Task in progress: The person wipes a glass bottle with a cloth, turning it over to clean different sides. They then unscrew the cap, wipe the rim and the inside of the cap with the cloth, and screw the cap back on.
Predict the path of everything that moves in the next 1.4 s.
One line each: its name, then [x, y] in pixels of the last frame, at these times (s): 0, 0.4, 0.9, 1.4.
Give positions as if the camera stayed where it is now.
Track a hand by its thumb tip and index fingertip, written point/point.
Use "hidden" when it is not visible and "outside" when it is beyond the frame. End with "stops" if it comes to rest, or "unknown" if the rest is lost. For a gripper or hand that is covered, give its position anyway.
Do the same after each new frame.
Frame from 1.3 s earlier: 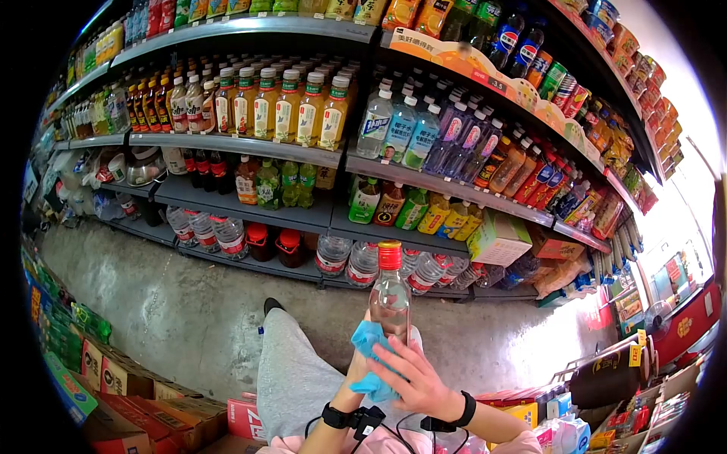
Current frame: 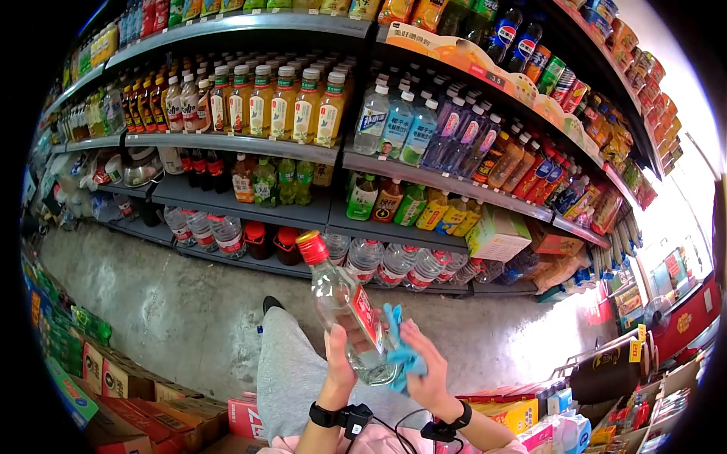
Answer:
clear glass bottle with red cap: [346, 311] [343, 314] [348, 313] [390, 318]
blue cloth: [401, 350] [403, 360] [420, 358] [439, 334]
left hand: [326, 326]/[360, 303] [348, 344]/[350, 300] [363, 344]/[347, 299] [389, 345]/[389, 309]
right hand: [399, 361]/[400, 333] [394, 356]/[389, 346] [430, 350]/[421, 335] [452, 340]/[457, 313]

